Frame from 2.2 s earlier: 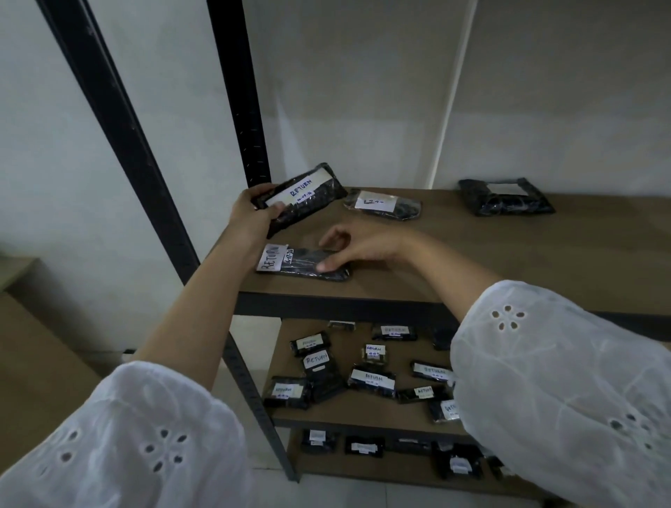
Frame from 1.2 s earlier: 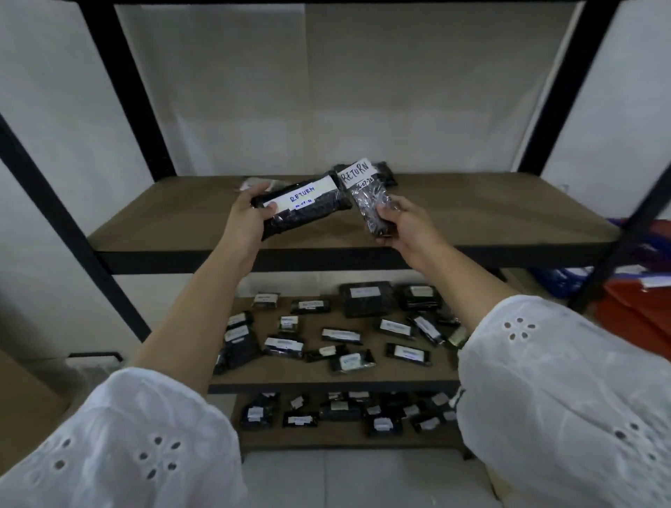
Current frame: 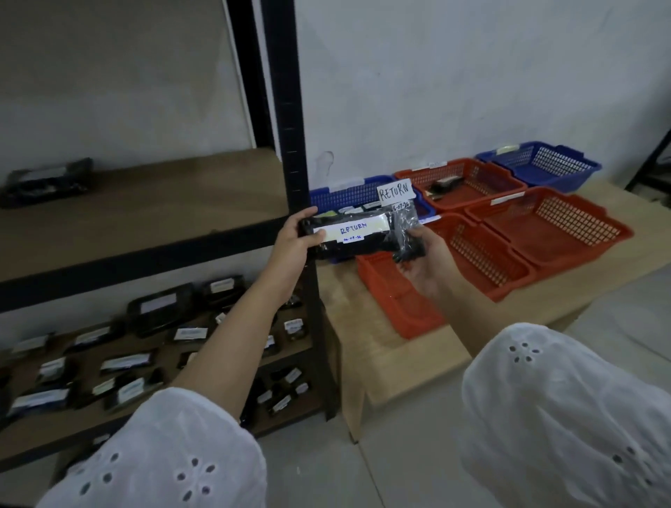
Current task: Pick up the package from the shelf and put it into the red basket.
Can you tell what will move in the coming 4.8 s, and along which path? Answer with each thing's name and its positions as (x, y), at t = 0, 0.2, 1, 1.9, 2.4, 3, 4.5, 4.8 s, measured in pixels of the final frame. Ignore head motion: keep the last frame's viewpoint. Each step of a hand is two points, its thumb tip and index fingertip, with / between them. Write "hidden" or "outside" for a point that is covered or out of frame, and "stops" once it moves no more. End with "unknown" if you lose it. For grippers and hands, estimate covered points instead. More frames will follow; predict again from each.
long black package with RETURN label: (351, 231) (377, 216) (440, 175) (453, 180) (451, 189) (433, 210) (446, 200) (446, 200)
shiny grey package with label on one end: (403, 220) (423, 208) (469, 176) (477, 191) stops
left hand: (324, 235)/(320, 209) (354, 217)/(347, 195) (434, 176)/(421, 164) (452, 175)/(440, 167) (450, 181)/(436, 175) (423, 195)/(407, 186) (472, 224)/(452, 195) (424, 249)/(394, 212)
right hand: (406, 232)/(397, 227) (425, 218)/(417, 215) (477, 177)/(468, 179) (487, 184)/(487, 181) (471, 170)/(465, 182) (445, 197)/(444, 203) (472, 202)/(464, 195) (415, 227)/(404, 217)

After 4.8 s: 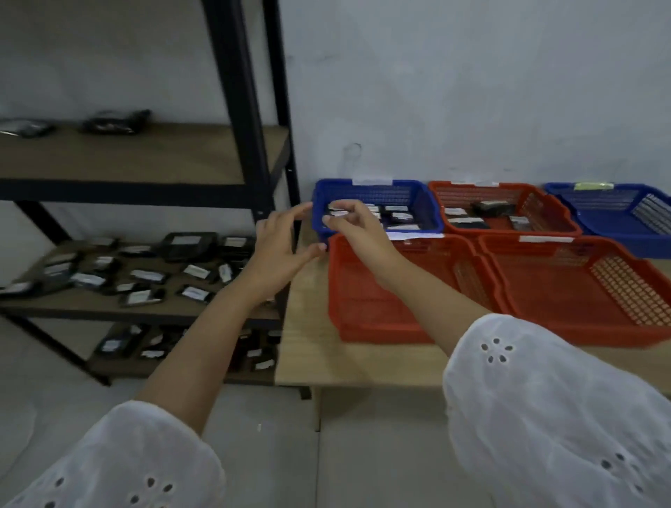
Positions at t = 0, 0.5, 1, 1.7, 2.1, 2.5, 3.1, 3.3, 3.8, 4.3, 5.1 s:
grey package with large square white label: (25, 128) (25, 128) (25, 128) (25, 128) (20, 128) outside (33, 237) (86, 261) (156, 276) (145, 275) (126, 264)
shiny olive-black package with RETURN label: (143, 296) (143, 296) (143, 296) (143, 296) (143, 296) (143, 296) (143, 296) (143, 296) (143, 296) (126, 302) (94, 300)
left hand: (325, 243)/(311, 201) (35, 218)/(19, 175) outside outside outside outside outside (47, 291)/(50, 282) (135, 297)/(130, 291) (116, 316)/(113, 297) (72, 300)/(81, 292)
right hand: (325, 220)/(329, 210) (41, 174)/(64, 162) outside outside/(16, 115) (2, 135)/(37, 124) outside/(15, 133) (36, 257)/(50, 236) (86, 273)/(104, 259) (162, 281)/(171, 278) (153, 275)/(164, 276) (158, 264)/(156, 266)

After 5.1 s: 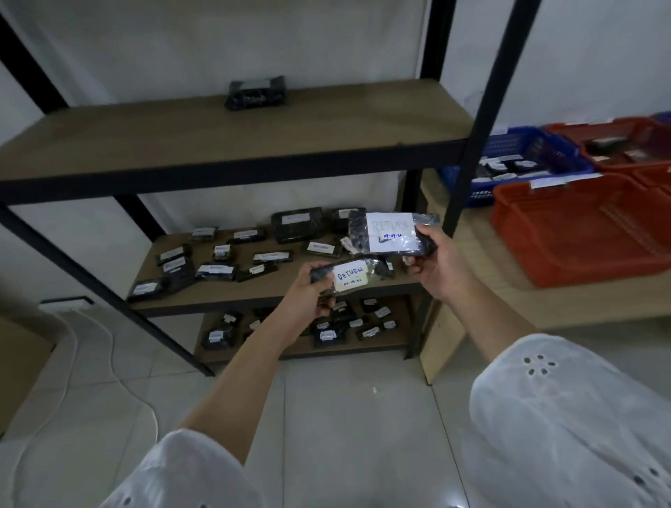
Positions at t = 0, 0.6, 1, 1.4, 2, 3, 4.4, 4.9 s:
grey package with large square white label: (393, 233) (640, 168) (666, 132) (670, 120) (655, 151) (617, 168) stops
shiny olive-black package with RETURN label: (351, 274) (576, 219) (614, 169) (624, 155) (608, 149) (608, 157) (649, 176) hidden
left hand: (331, 278)/(329, 269) (575, 215)/(571, 210) (620, 157)/(620, 155) (632, 141)/(632, 140) (624, 136)/(616, 138) (629, 138)/(625, 138) (582, 163)/(566, 142) (601, 143)/(581, 124)
right hand: (412, 229)/(403, 233) (656, 166)/(640, 170) outside/(668, 134) outside (659, 145)/(650, 151) (652, 122)/(634, 139) (655, 171)/(638, 173) (639, 143)/(629, 138)

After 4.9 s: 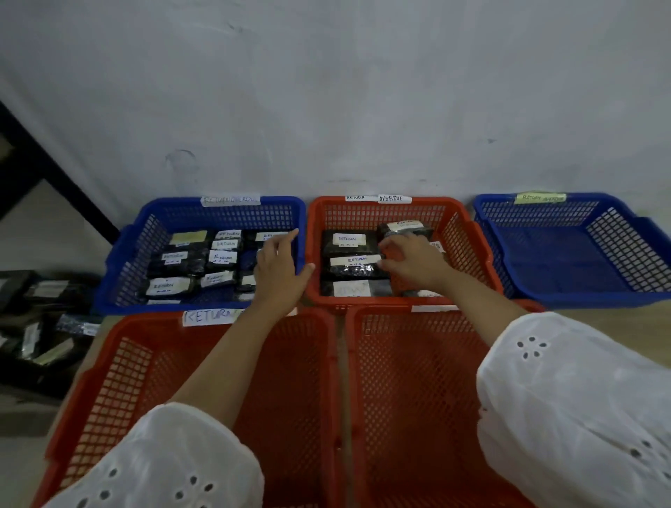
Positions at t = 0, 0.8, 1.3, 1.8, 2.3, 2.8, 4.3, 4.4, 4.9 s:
small dark package with white RETURN label: (38, 389) (38, 389) (38, 389) (38, 389) (38, 389) (36, 394) outside (141, 463) (354, 293)
small square black package with RETURN label: hidden hidden (81, 382) (81, 382) (81, 382) (84, 374) (210, 434) (265, 398) (420, 268)
left hand: (310, 261)/(291, 226) outside/(29, 375) outside outside (6, 393)/(21, 378) (34, 399)/(30, 379) outside/(83, 487) (154, 466)/(157, 437) (356, 298)/(356, 283)
right hand: (377, 263)/(378, 248) (46, 392)/(76, 357) outside outside (26, 413)/(50, 398) (64, 377)/(91, 351) (220, 413)/(203, 427) (278, 375)/(258, 394) (424, 265)/(423, 253)

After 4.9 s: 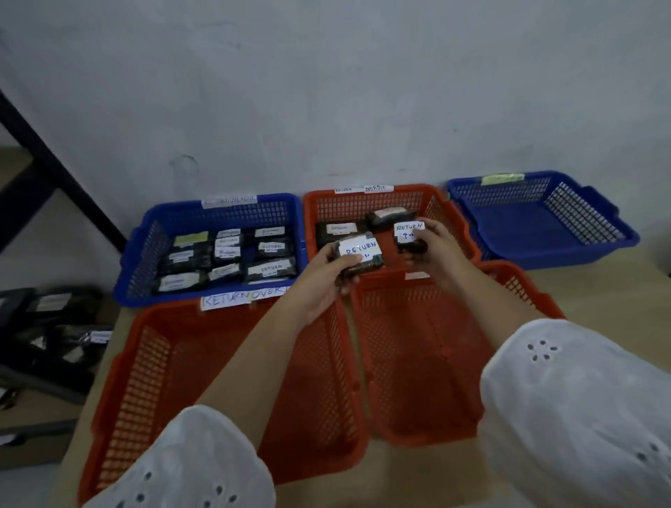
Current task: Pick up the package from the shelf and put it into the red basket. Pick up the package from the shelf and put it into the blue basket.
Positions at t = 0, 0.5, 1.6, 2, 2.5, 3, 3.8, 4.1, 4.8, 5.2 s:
small dark package with white RETURN label: (360, 253) (381, 224) (401, 241) (392, 243) stops
small square black package with RETURN label: (410, 236) (389, 236) (385, 229) stops
left hand: (361, 259)/(359, 248) (379, 232)/(370, 228) (344, 230)/(341, 219) (321, 251)/(319, 236) (329, 244)/(322, 228) (265, 300)/(263, 270) outside outside outside outside
right hand: (413, 232)/(411, 223) (392, 239)/(392, 239) (402, 245)/(405, 244) (393, 245)/(400, 247) (400, 227)/(408, 224) (288, 270)/(299, 259) outside outside outside outside

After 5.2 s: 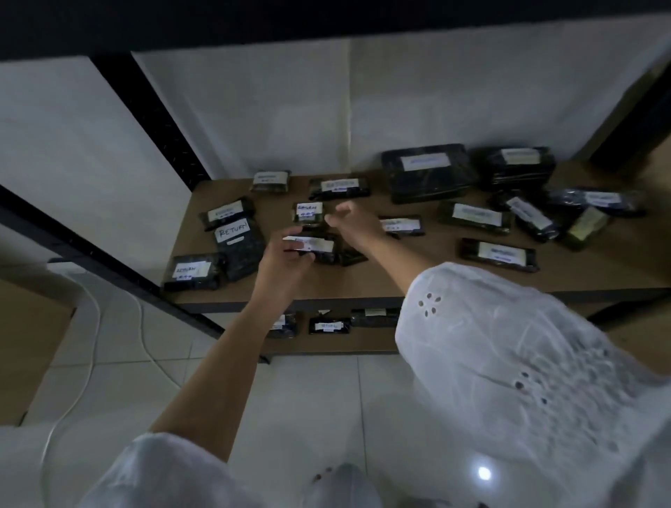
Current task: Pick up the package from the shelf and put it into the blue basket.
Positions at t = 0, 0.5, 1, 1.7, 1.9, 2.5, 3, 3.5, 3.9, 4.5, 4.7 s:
small olive-gold package with RETURN label: (308, 213) (306, 216) (350, 219) (571, 218) outside hidden outside outside outside outside outside
shiny black package with long RETURN label: (311, 247) (311, 247) (322, 263) (508, 320) outside hidden outside outside outside outside outside
left hand: (313, 254)/(302, 229) (290, 237)/(265, 232) (316, 247)/(289, 236) (444, 321)/(432, 266) outside unknown
right hand: (325, 214)/(335, 209) (299, 219)/(316, 204) (345, 213)/(358, 205) (555, 206)/(557, 195) outside unknown

